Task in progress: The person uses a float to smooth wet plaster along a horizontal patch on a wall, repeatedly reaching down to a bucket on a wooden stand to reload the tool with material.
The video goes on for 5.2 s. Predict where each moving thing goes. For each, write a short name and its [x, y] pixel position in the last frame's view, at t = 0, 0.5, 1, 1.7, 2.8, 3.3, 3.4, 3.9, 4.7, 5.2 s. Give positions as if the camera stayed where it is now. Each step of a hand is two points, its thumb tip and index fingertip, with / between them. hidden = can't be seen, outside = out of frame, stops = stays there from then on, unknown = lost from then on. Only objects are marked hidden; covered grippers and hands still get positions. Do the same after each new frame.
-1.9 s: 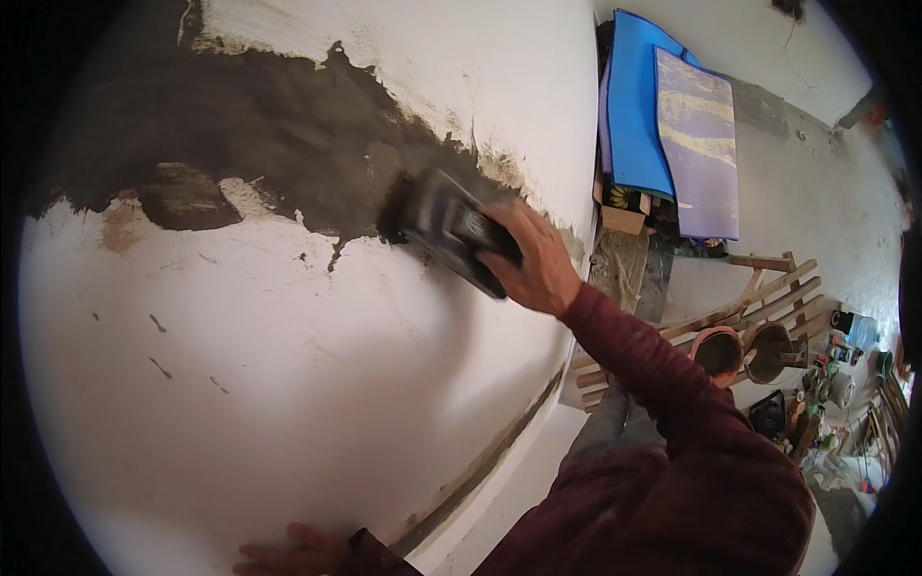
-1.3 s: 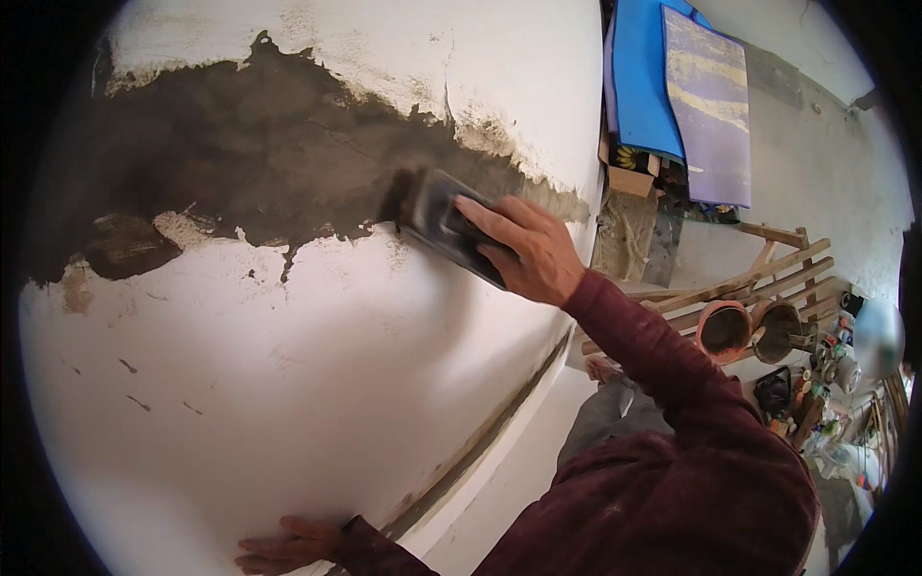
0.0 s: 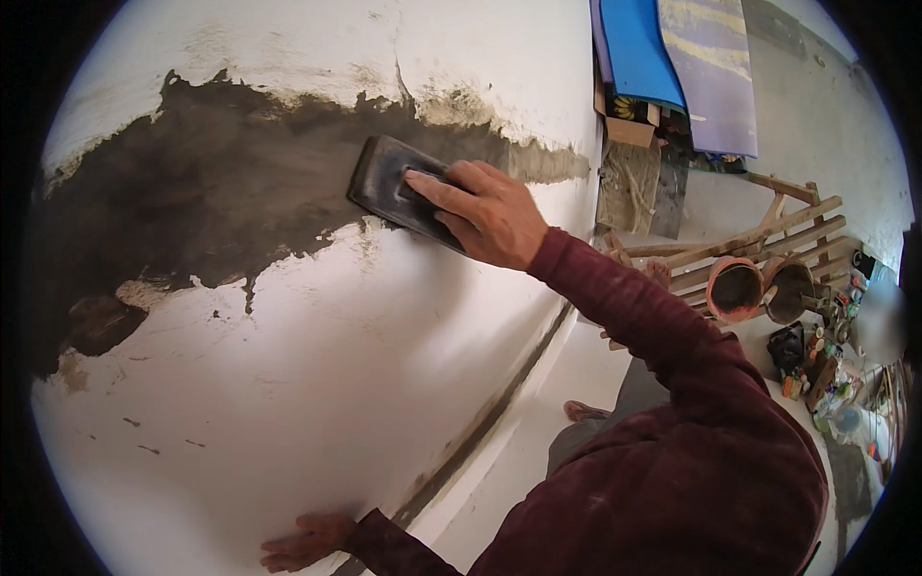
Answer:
black plastering float: [415, 193] [398, 176] [286, 212] [444, 229] [327, 247] [124, 224] [211, 283] [153, 184] [278, 146] [271, 246]
left hand: [294, 519]/[262, 544] [294, 519]/[263, 547] [306, 510]/[271, 535] [307, 505]/[271, 530] [308, 503]/[273, 523] [307, 497]/[274, 522] [306, 502]/[273, 526] [306, 507]/[272, 529] [316, 504]/[274, 531] [316, 506]/[273, 532]
right hand: [472, 229]/[440, 194] [453, 211]/[417, 167] [378, 237]/[310, 209] [450, 224]/[404, 187] [340, 234]/[259, 196] [122, 197]/[63, 200] [200, 248]/[133, 249] [155, 167]/[103, 144] [277, 140]/[245, 89] [258, 202]/[206, 164]

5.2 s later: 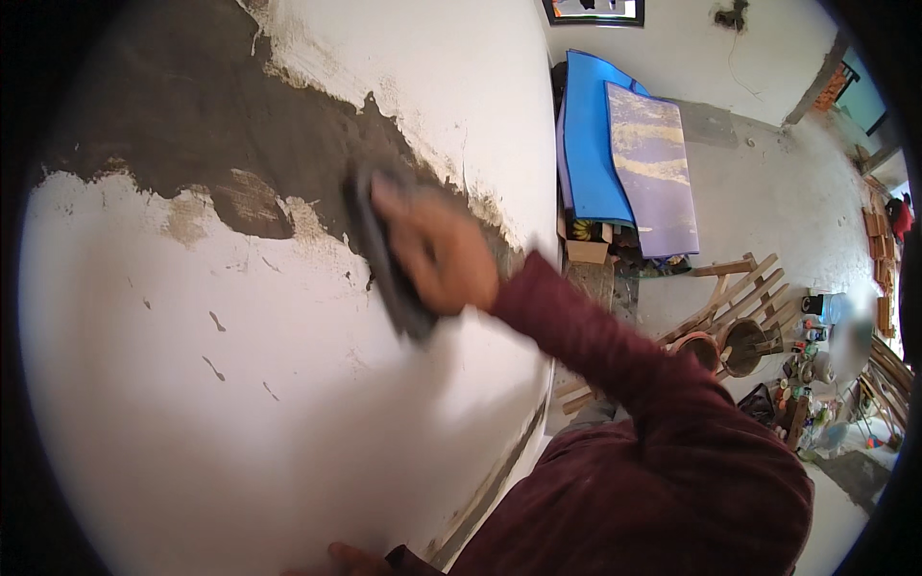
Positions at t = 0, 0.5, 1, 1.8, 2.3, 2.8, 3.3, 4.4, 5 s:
black plastering float: [396, 248] [389, 211] [430, 186] [451, 211] [445, 317] [470, 286] [471, 240] [461, 280] [484, 241]
right hand: [397, 214]/[374, 169] [393, 195]/[372, 149] [431, 166]/[429, 129] [453, 196]/[453, 161] [451, 288]/[442, 250] [473, 264]/[470, 231] [472, 222]/[473, 193] [463, 250]/[459, 211] [488, 223]/[491, 200]

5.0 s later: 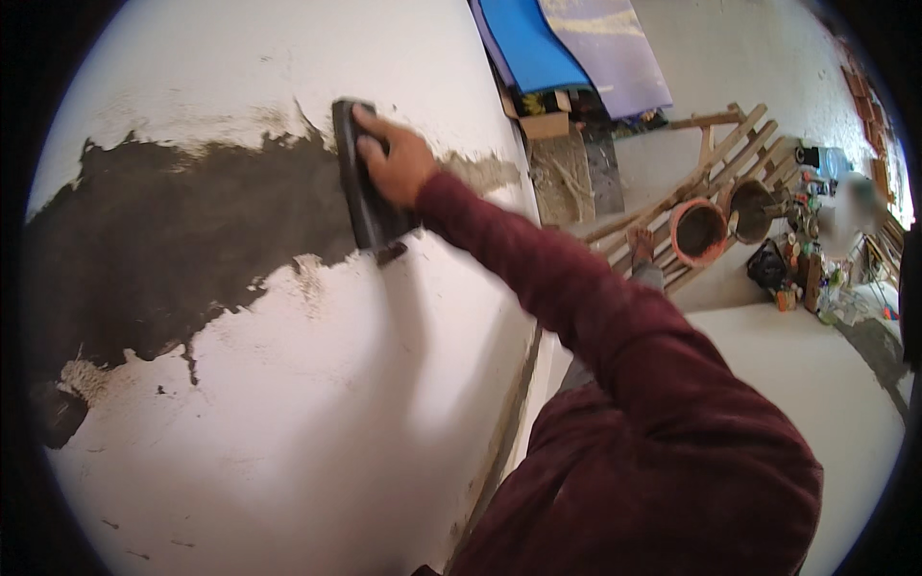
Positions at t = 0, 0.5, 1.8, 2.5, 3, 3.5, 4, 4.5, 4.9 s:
black plastering float: [372, 176] [369, 229] [751, 258] [753, 250] [769, 270] [282, 199] [301, 208] [262, 219] [70, 208]
left hand: outside outside [418, 282]/[359, 279] [448, 282]/[402, 276] [320, 529]/outside [290, 575]/outside [284, 564]/outside stops
right hand: [365, 152]/[363, 118] [356, 210]/[332, 166] [754, 251]/[763, 240] [757, 248]/[756, 241] [770, 267]/[764, 246] [325, 209]/[256, 139] [286, 199]/[246, 153] [265, 207]/[214, 175] unknown

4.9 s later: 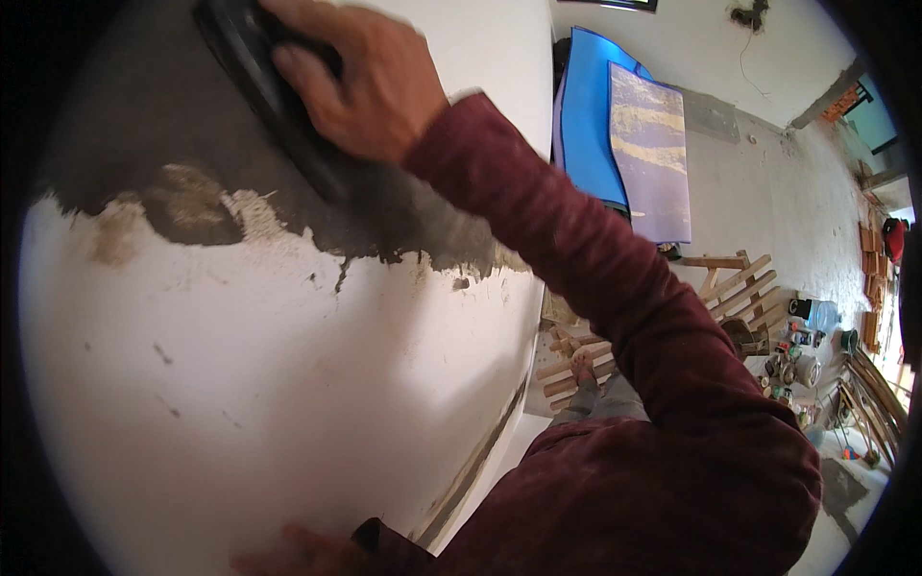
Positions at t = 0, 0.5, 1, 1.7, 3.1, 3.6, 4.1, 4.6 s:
black plastering float: [285, 89] [377, 164] [437, 201] [364, 125] [410, 253] [394, 111] [427, 229] [241, 200]
left hand: [292, 523]/[231, 562] [291, 532]/[228, 569] [295, 533]/[231, 571] [303, 536]/[234, 572] [301, 534]/[238, 557] [292, 533]/[236, 566] [304, 532]/[230, 568] [301, 544]/outside
right hand: [315, 85]/[304, 30] [387, 178]/[369, 129] [442, 204]/[434, 165] [370, 103]/[364, 54] [407, 214]/[380, 159] [382, 95]/[383, 48] [433, 223]/[428, 171] [254, 231]/[232, 156]

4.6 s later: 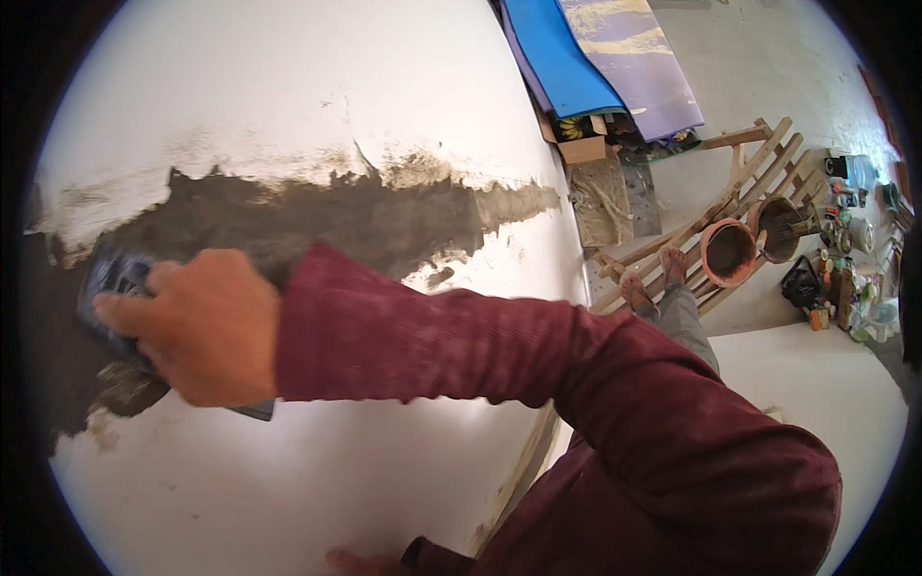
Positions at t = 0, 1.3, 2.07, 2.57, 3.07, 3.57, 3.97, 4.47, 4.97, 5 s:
black plastering float: [166, 328] [744, 278] [772, 269] [707, 254] [256, 208] [313, 262] [280, 221] [270, 231] [355, 250] [362, 251]
left hand: [330, 561]/outside [370, 327]/[328, 282] [409, 321]/[384, 267] [383, 420]/[315, 414] [332, 562]/outside [338, 571]/outside [333, 567]/outside stops
right hand: [184, 345]/[145, 301] [738, 264]/[746, 247] [767, 251]/[770, 246] [722, 254]/[702, 217] [271, 202]/[220, 164] [303, 222]/[249, 190] [298, 204]/[249, 168] [288, 218]/[230, 190] [334, 226]/[286, 194] [346, 229]/[298, 199]

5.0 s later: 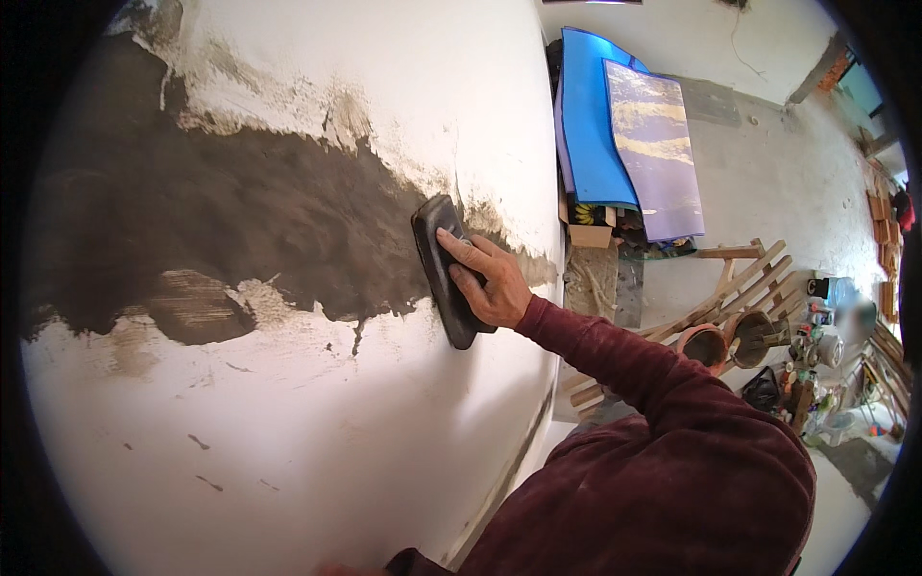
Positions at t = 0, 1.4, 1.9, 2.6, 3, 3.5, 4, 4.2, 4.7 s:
black plastering float: [452, 271] [370, 189] [430, 244] [463, 265] [320, 160] [386, 179] [427, 270] [411, 224] [386, 302]
left hand: [331, 570]/outside [331, 566]/outside [332, 564]/outside [328, 565]/outside [323, 556]/outside [330, 555]/outside stops
right hand: [438, 247]/[414, 203] [389, 195]/[359, 142] [420, 218]/[391, 172] [455, 241]/[439, 198] [346, 163]/[323, 106] [397, 178]/[372, 124] [411, 223]/[396, 169] [407, 210]/[393, 159] [383, 248]/[345, 193]

